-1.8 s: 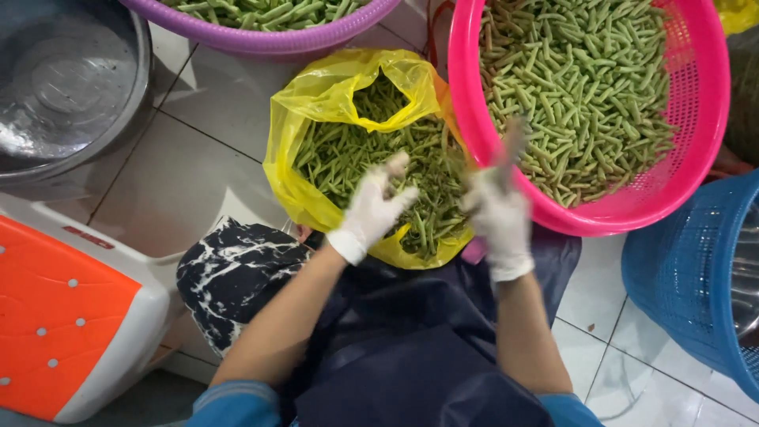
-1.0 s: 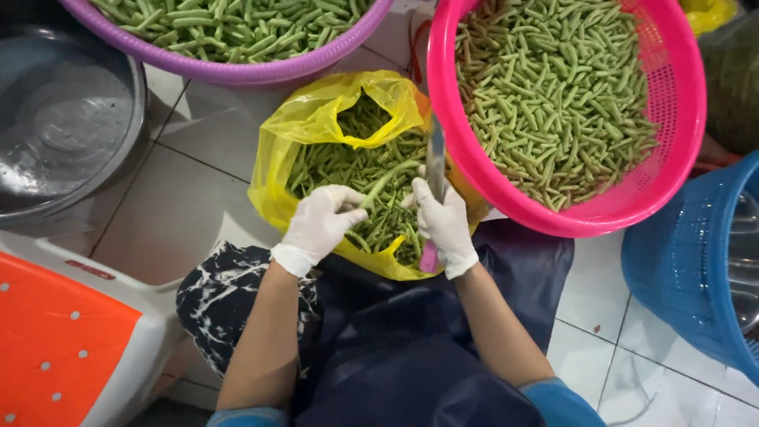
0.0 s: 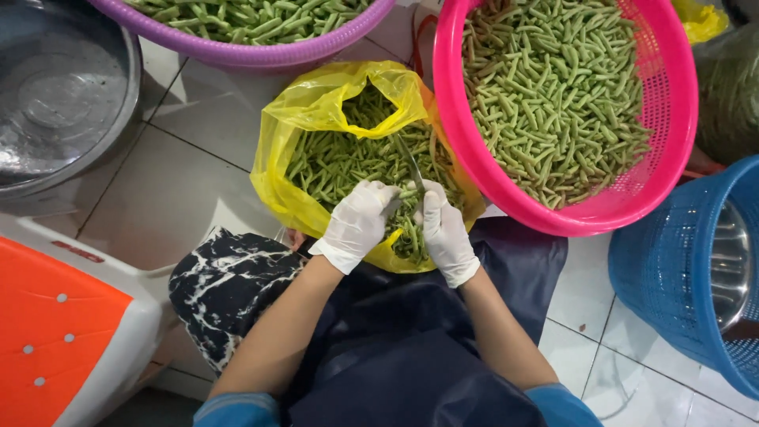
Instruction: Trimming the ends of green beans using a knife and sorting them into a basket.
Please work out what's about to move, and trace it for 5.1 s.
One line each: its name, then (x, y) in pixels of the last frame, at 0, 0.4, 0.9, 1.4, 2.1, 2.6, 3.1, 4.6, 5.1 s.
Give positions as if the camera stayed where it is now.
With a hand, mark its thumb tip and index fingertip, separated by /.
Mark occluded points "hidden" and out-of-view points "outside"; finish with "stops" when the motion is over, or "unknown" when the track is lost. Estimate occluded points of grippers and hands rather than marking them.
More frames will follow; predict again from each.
pink-handled knife: (421, 190) (424, 205) (427, 197) (437, 188) (441, 199) (458, 184) (418, 189) (454, 194) (463, 201)
long green bean: (401, 199) (403, 193) (387, 176) (386, 187) (387, 205) (417, 209) (409, 211) hidden hidden
left hand: (394, 202)/(399, 196) (392, 195)/(407, 193) (363, 169)/(375, 176) (360, 172)/(371, 182) (378, 175)/(387, 164) (413, 205)/(417, 210) (412, 207)/(410, 205) (326, 163)/(320, 150) (338, 148)/(318, 154)
right hand: (433, 193)/(411, 186) (439, 181)/(409, 214) (439, 193)/(429, 168) (448, 188)/(433, 169) (427, 187)/(428, 169) (439, 177)/(448, 169) (419, 196)/(420, 196) (440, 198)/(433, 188) (449, 196)/(440, 187)

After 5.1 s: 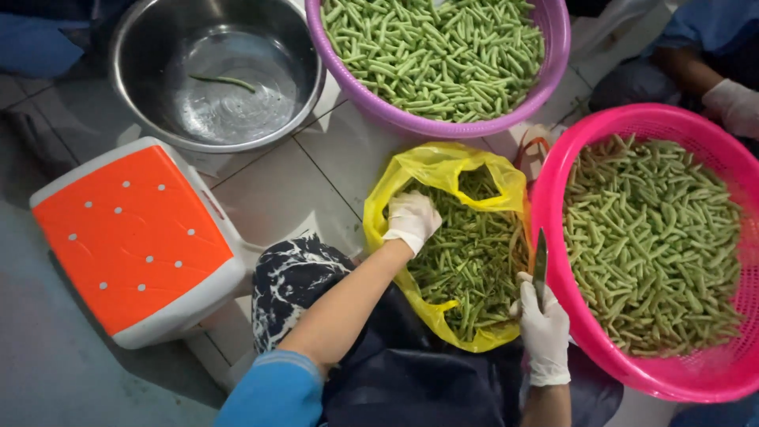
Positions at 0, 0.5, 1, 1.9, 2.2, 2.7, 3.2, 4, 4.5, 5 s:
pink-handled knife: (537, 294) (534, 293) (506, 268) (547, 277) (537, 282) (523, 278) (508, 282) (543, 290) (525, 283) (631, 298)
green bean: hidden (445, 209) (471, 236) (508, 257) (496, 253) (492, 266) (490, 275) (490, 238) (507, 285) hidden
left hand: (435, 209)/(415, 207) (456, 215)/(446, 207) (474, 242)/(480, 242) (460, 256)/(463, 230) (498, 265)/(497, 245) (489, 272)/(490, 279) (483, 278)/(489, 275) (488, 237)/(486, 233) (520, 284)/(516, 280) (455, 250)/(451, 236)
right hand: (526, 284)/(519, 274) (520, 279)/(520, 269) (490, 249)/(494, 246) (519, 257)/(531, 257) (510, 261)/(521, 263) (517, 271)/(512, 245) (527, 275)/(500, 276) (563, 285)/(538, 270) (546, 275)/(511, 271) (650, 275)/(601, 280)

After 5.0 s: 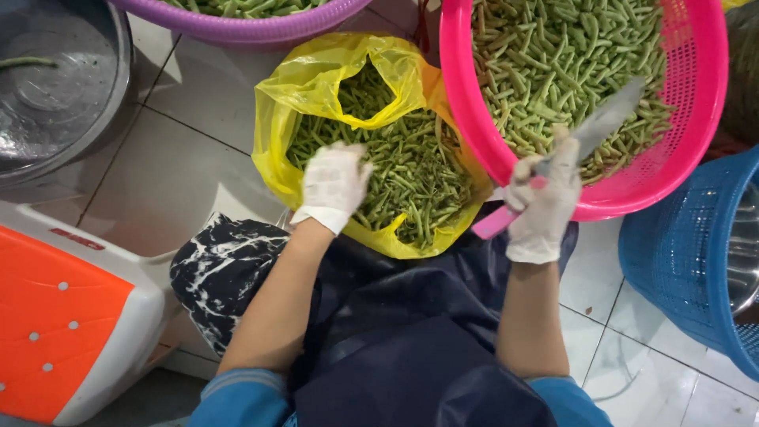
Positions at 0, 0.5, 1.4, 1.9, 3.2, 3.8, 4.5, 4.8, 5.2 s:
pink-handled knife: (560, 159) (487, 176) (442, 177) (449, 188) (459, 186) (510, 168) (454, 171) (460, 175) (448, 174)
green bean: hidden (385, 175) (424, 180) (432, 182) (421, 174) hidden hidden hidden hidden
green bean: hidden hidden hidden hidden hidden hidden (416, 188) (419, 172) (425, 177)
left hand: (375, 169)/(365, 155) (367, 180)/(363, 176) (423, 186)/(421, 179) (423, 187)/(428, 180) (433, 173)/(432, 165) (332, 158)/(330, 152) (414, 193)/(413, 183) (410, 186)/(407, 178) (418, 178)/(414, 179)
right hand: (574, 127)/(526, 149) (460, 163)/(456, 154) (451, 174)/(427, 174) (464, 168)/(431, 194) (443, 172)/(437, 194) (504, 151)/(485, 162) (429, 163)/(429, 165) (451, 169)/(444, 138) (459, 164)/(434, 176)

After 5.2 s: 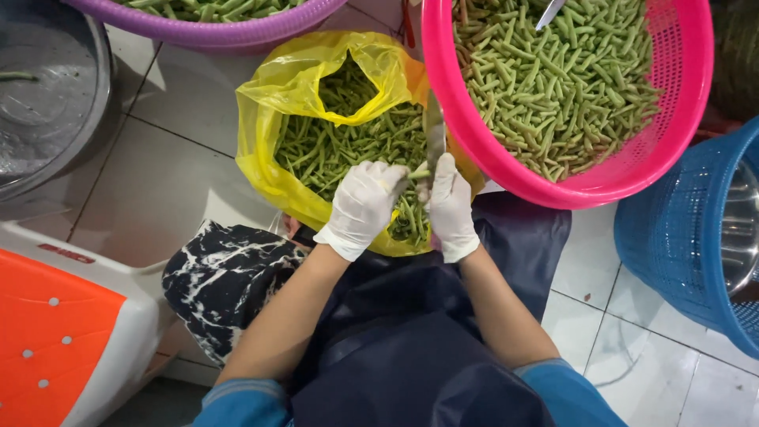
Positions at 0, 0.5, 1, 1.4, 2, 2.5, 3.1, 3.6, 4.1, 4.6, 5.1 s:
pink-handled knife: (436, 170) (439, 175) (424, 180) (429, 180) (435, 171) (572, 124) (447, 173) (437, 180) (445, 181) (420, 187) (438, 175)
green bean: (413, 174) (384, 159) (387, 170) (378, 157) (422, 190) hidden hidden hidden hidden hidden hidden
green bean: hidden hidden hidden hidden hidden hidden hidden hidden hidden (372, 149) (387, 168)
left hand: (405, 176)/(401, 177) (379, 152)/(375, 149) (386, 158)/(390, 153) (404, 160)/(409, 156) (419, 198)/(419, 191) (341, 168)/(330, 158) (349, 176)/(340, 170) (354, 158)/(315, 142) (348, 202)/(323, 149) (361, 169)/(364, 142) (366, 173)/(365, 146)
right hand: (447, 159)/(422, 173) (455, 166)/(416, 195) (437, 151)/(410, 174) (410, 169)/(409, 180) (429, 172)/(422, 182) (546, 105)/(641, 90) (429, 179)/(425, 165) (421, 183)/(420, 172) (426, 183)/(422, 177) (398, 189)/(403, 176) (421, 180)/(430, 165)

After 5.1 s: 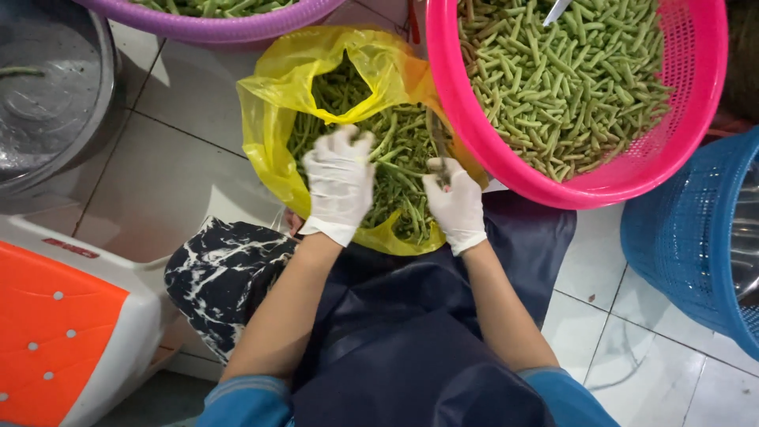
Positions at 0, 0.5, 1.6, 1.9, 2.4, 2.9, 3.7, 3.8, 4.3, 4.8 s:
pink-handled knife: (441, 173) (448, 179) (436, 172) (455, 179) (433, 176) (433, 185) (543, 153) (502, 158) (445, 167) (443, 178)
green bean: (389, 166) (418, 175) (419, 178) (399, 171) (402, 178) (398, 174) hidden hidden hidden hidden
green bean: hidden hidden hidden hidden hidden hidden hidden hidden (408, 169) (421, 177)
left hand: (368, 171)/(367, 144) (414, 185)/(412, 177) (414, 185)/(418, 180) (391, 160)/(400, 153) (400, 171)/(402, 165) (408, 170)/(404, 156) (423, 155)/(418, 154) (397, 174)/(386, 170) (407, 180)/(402, 176) (415, 177)/(412, 183)
right hand: (424, 179)/(433, 163) (435, 182)/(438, 172) (440, 172)/(427, 175) (468, 156)/(429, 177) (449, 166)/(418, 173) (450, 185)/(446, 149) (559, 144)/(564, 116) (519, 153)/(512, 127) (420, 160)/(424, 156) (445, 180)/(431, 163)

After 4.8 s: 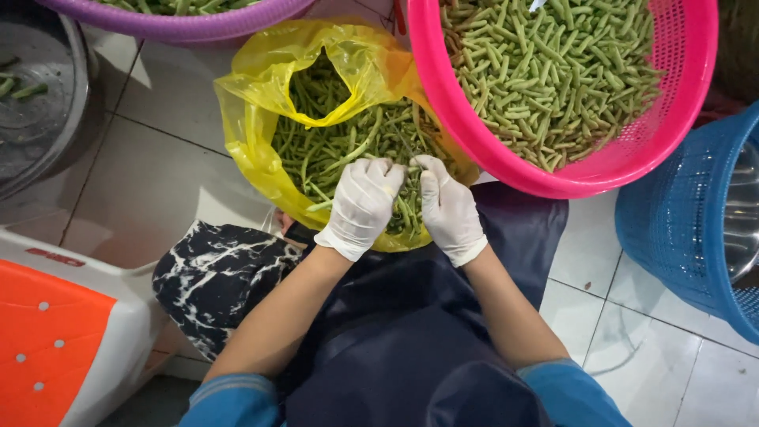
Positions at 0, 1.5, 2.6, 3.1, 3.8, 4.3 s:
pink-handled knife: (428, 170) (455, 169) (164, 259) (264, 197) (432, 180) (404, 196)
green bean: (406, 170) (409, 174) (177, 277) (209, 218) (396, 173) (407, 176)
left hand: (398, 170)/(396, 176) (386, 188)/(398, 180) (181, 275)/(168, 286) (198, 230)/(197, 219) (384, 183)/(393, 176) (386, 192)/(401, 198)
right hand: (430, 171)/(415, 155) (424, 170)/(430, 154) (181, 264)/(176, 248) (283, 210)/(264, 193) (409, 169)/(409, 160) (408, 191)/(399, 155)

